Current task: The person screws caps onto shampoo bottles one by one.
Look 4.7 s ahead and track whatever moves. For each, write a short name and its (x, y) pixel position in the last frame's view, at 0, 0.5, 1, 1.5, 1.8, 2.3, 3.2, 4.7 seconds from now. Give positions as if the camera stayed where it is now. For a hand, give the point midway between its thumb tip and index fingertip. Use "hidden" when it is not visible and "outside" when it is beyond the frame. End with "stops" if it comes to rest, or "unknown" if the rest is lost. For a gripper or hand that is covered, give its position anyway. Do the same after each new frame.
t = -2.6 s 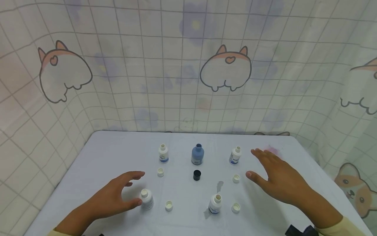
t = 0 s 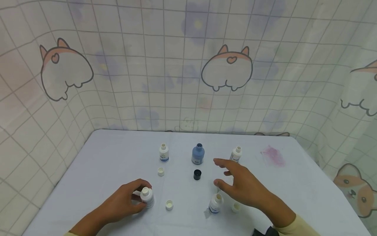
right hand: (213, 169) (205, 172) (198, 175) (190, 180) (184, 184) (178, 188) (172, 195) (169, 200)

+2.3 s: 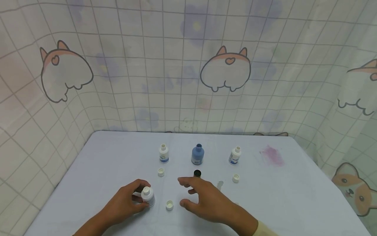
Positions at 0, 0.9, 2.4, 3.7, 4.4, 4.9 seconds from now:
white screw cap: (170, 205) (170, 205) (170, 205) (169, 195) (165, 190) (163, 188)
right hand: (179, 188) (172, 196) (169, 200) (168, 192) (165, 187) (163, 185)

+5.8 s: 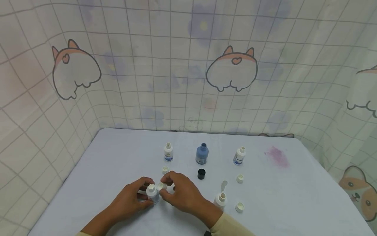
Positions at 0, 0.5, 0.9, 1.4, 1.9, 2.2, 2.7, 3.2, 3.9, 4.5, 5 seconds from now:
white screw cap: (161, 187) (160, 186) (160, 186) (160, 185) (158, 184) (155, 184) (153, 184) stops
right hand: (162, 184) (160, 183) (160, 183) (159, 182) (157, 181) (154, 181) (152, 181) stops

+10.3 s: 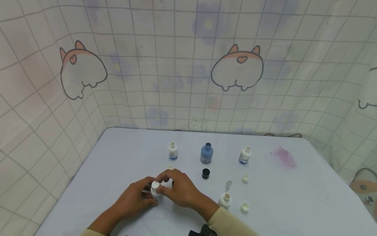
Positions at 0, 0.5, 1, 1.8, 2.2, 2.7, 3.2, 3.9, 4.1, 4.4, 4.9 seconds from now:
small white plastic bottle: (156, 193) (156, 193) (156, 193) (156, 193) (156, 193) (156, 193) (156, 192) (153, 182) (151, 179) (147, 174) (140, 167)
white screw cap: (156, 186) (155, 185) (155, 185) (156, 186) (155, 185) (155, 186) (155, 184) (151, 175) (149, 172) (145, 166) (137, 160)
left hand: (160, 190) (160, 190) (159, 190) (160, 190) (159, 190) (160, 190) (160, 190) (154, 180) (152, 177) (149, 172) (142, 166)
right hand: (157, 182) (156, 182) (155, 181) (156, 183) (154, 182) (155, 183) (157, 182) (165, 183) stops

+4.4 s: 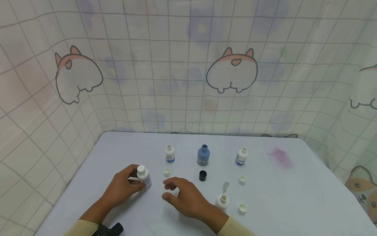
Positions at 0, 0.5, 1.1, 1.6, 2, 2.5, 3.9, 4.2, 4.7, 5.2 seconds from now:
small white plastic bottle: (144, 177) (137, 171) (130, 167) (127, 165) stops
white screw cap: (141, 169) (134, 164) (128, 160) (124, 158) stops
left hand: (146, 175) (139, 169) (132, 165) (129, 163) (127, 163) (127, 164) (134, 161) (145, 166) (161, 176) (174, 183)
right hand: (163, 186) (165, 186) (166, 186) (166, 185) (166, 185) (167, 186) (170, 187) (172, 187) (176, 186) (182, 185)

